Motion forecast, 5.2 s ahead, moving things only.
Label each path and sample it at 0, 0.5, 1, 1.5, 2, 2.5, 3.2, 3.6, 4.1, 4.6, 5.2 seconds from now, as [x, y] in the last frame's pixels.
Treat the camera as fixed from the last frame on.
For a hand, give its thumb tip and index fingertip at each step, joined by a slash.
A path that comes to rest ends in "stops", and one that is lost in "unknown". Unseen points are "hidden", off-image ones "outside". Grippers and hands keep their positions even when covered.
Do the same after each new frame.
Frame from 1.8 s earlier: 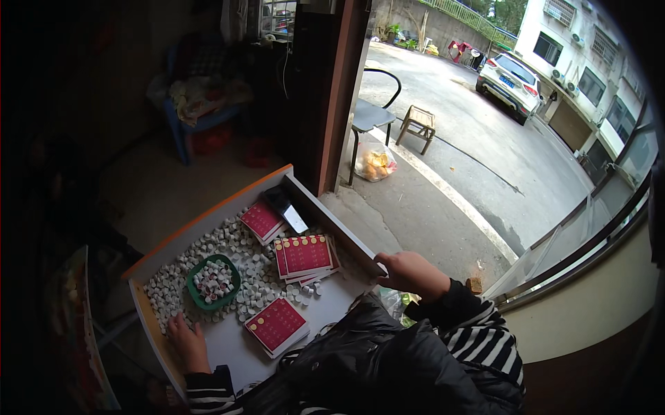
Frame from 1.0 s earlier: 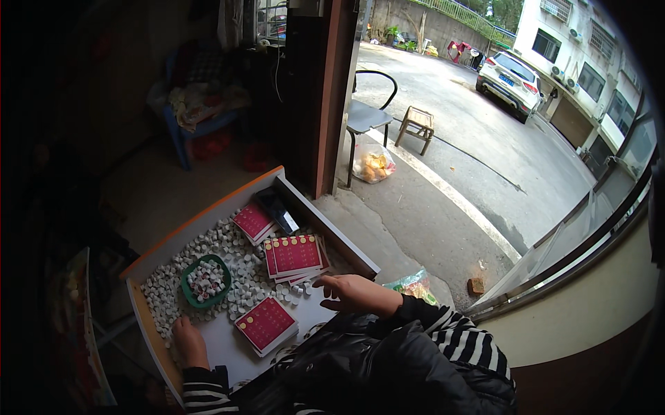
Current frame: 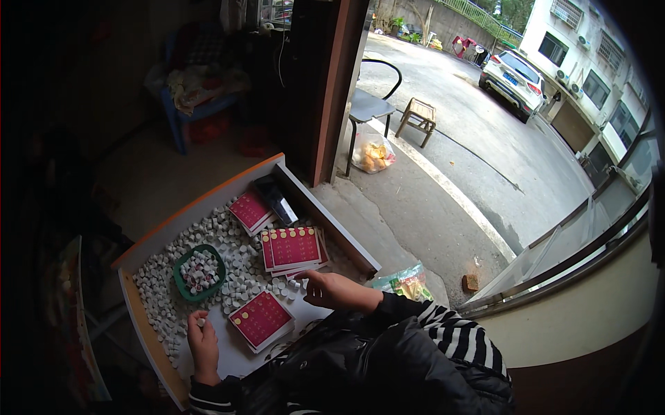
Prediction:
magenta sticker sheet: [260, 319] [260, 319] [260, 319] [260, 319] [260, 319] [263, 318] [262, 320] [246, 327] [246, 327] [246, 327] [259, 321]
small white cap: [201, 323] [225, 307] [233, 302] [233, 305] [226, 300] hidden hidden hidden hidden hidden hidden
small white cap: hidden hidden hidden hidden hidden hidden [198, 317] [226, 304] [227, 305] hidden hidden
left hand: [204, 317]/[207, 316] [231, 307]/[228, 300] [236, 303]/[233, 292] [240, 307]/[234, 297] [233, 308]/[225, 290] [191, 299]/[183, 291] [201, 322]/[194, 319] [229, 311]/[221, 302] [230, 311]/[221, 302] [225, 299]/[219, 294] [192, 331]/[182, 324]
right hand: [308, 296]/[296, 276] [260, 295]/[249, 282] [257, 297]/[245, 294] [249, 306]/[237, 304] [248, 308]/[238, 304] [267, 307]/[256, 298] [263, 306]/[259, 299] [244, 300]/[234, 299] [240, 301]/[228, 303] [245, 306]/[239, 298] [266, 303]/[263, 298]

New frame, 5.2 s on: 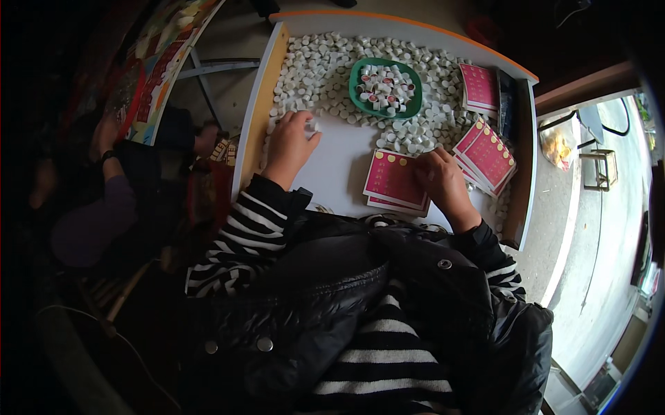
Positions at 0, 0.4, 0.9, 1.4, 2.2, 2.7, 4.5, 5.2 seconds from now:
magenta sticker sheet: [397, 178] [394, 177] [395, 178] [395, 178] [392, 176] [394, 183] [391, 183] [415, 180]
small white cap: [312, 127] [343, 131] [399, 141] [397, 141] hidden hidden hidden hidden
left hand: [314, 129]/[309, 115] [332, 131]/[329, 123] [391, 137]/[401, 131] [392, 138]/[399, 131] [340, 119]/[335, 109] [348, 123]/[342, 112] [375, 138]/[374, 126] [387, 169]/[381, 162]
right hand: [419, 169]/[421, 164] [423, 165]/[425, 161] [420, 158]/[408, 145] [411, 161]/[407, 145] [422, 167]/[422, 161] [431, 165]/[431, 160] [410, 187]/[409, 178] [530, 257]/[535, 248]

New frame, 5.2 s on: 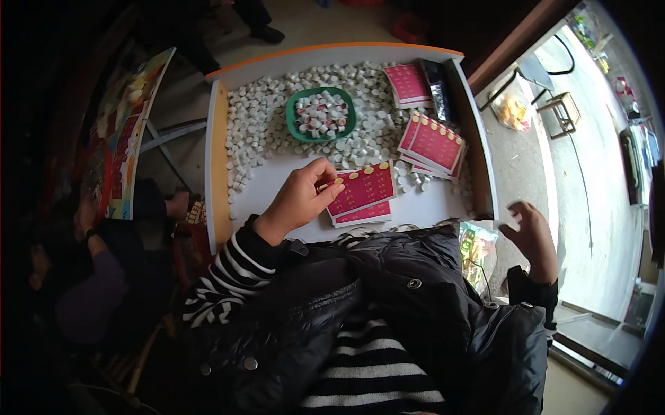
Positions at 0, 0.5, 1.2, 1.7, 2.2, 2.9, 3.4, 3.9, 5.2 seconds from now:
magenta sticker sheet: [361, 190] [373, 194] [437, 142] [432, 149] stops
magenta sticker sheet: [362, 211] [362, 211] [362, 211] [355, 194] [347, 193] [347, 199] [347, 203] [344, 202] [331, 192]
left hand: [339, 188]/[331, 184] [359, 173]/[358, 169] [335, 183]/[330, 170] [339, 184]/[334, 177] [354, 168]/[360, 156] [357, 177]/[357, 170] [353, 180]/[358, 174] [345, 174]/[346, 166] [333, 178]/[332, 174]
right hand: [509, 223]/[511, 213] [386, 170]/[382, 179] [396, 162]/[395, 146] [375, 181]/[373, 166] [367, 174]/[371, 174] [370, 174]/[372, 169] [366, 179]/[369, 175] [372, 173]/[373, 169] [373, 172]/[374, 170]

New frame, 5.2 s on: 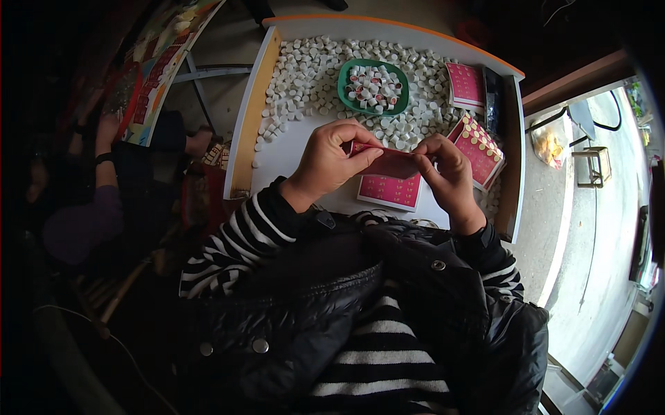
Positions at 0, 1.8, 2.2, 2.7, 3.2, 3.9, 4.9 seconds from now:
magenta sticker sheet: [387, 163] [377, 167] [378, 165] [379, 162] [381, 167] [382, 181] [390, 180]
left hand: [375, 152]/[376, 148] [363, 144]/[360, 137] [363, 144]/[360, 133] [361, 145]/[354, 138] [366, 148]/[362, 140] [370, 152]/[370, 144] [381, 161]/[380, 156]

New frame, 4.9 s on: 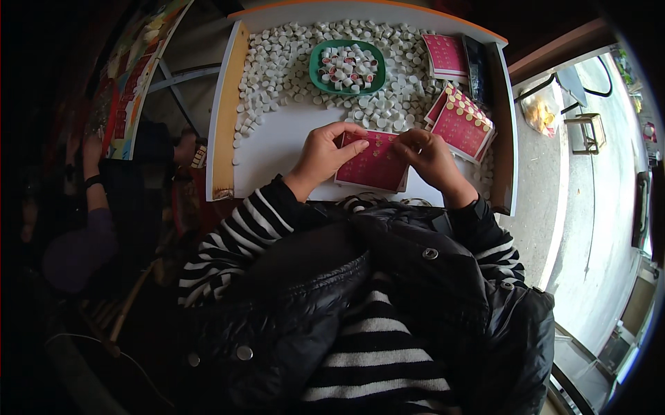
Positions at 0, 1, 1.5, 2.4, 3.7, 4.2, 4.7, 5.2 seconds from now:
left hand: [363, 142]/[362, 138] [290, 102]/[280, 101] [296, 97]/[286, 95] [339, 136]/[338, 118] stops
right hand: [394, 147]/[395, 147] [364, 146]/[362, 132] [362, 147]/[359, 135] [375, 133]/[365, 129] [370, 137]/[350, 128] [367, 137]/[350, 129] [373, 134]/[356, 126] [366, 136]/[349, 131]

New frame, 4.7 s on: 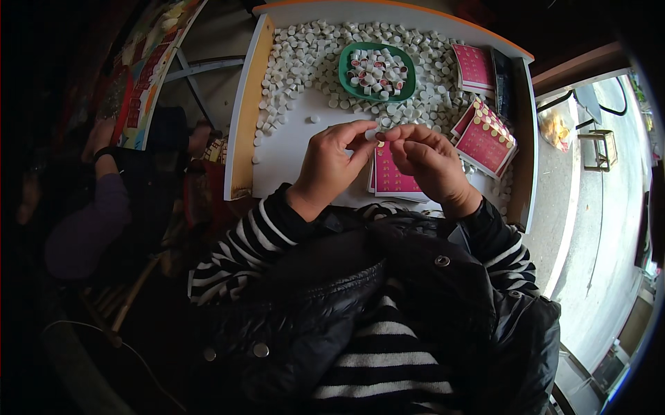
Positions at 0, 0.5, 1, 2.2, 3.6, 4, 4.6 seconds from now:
green plastic bowl: [377, 72] [377, 72] [377, 72] [192, 211] [371, 68] [398, 64] [398, 64]
small white cap: [372, 134] [372, 137] [377, 81] hidden hidden hidden hidden
left hand: [371, 145]/[372, 125] [374, 146]/[375, 126] [374, 89]/[371, 76] [185, 220]/[182, 217] [345, 71]/[336, 43] [273, 98]/[255, 67] [87, 272]/[62, 227]
right hand: [405, 145]/[387, 135] [397, 146]/[380, 139] [421, 137]/[412, 127] [438, 142]/[432, 136] unknown

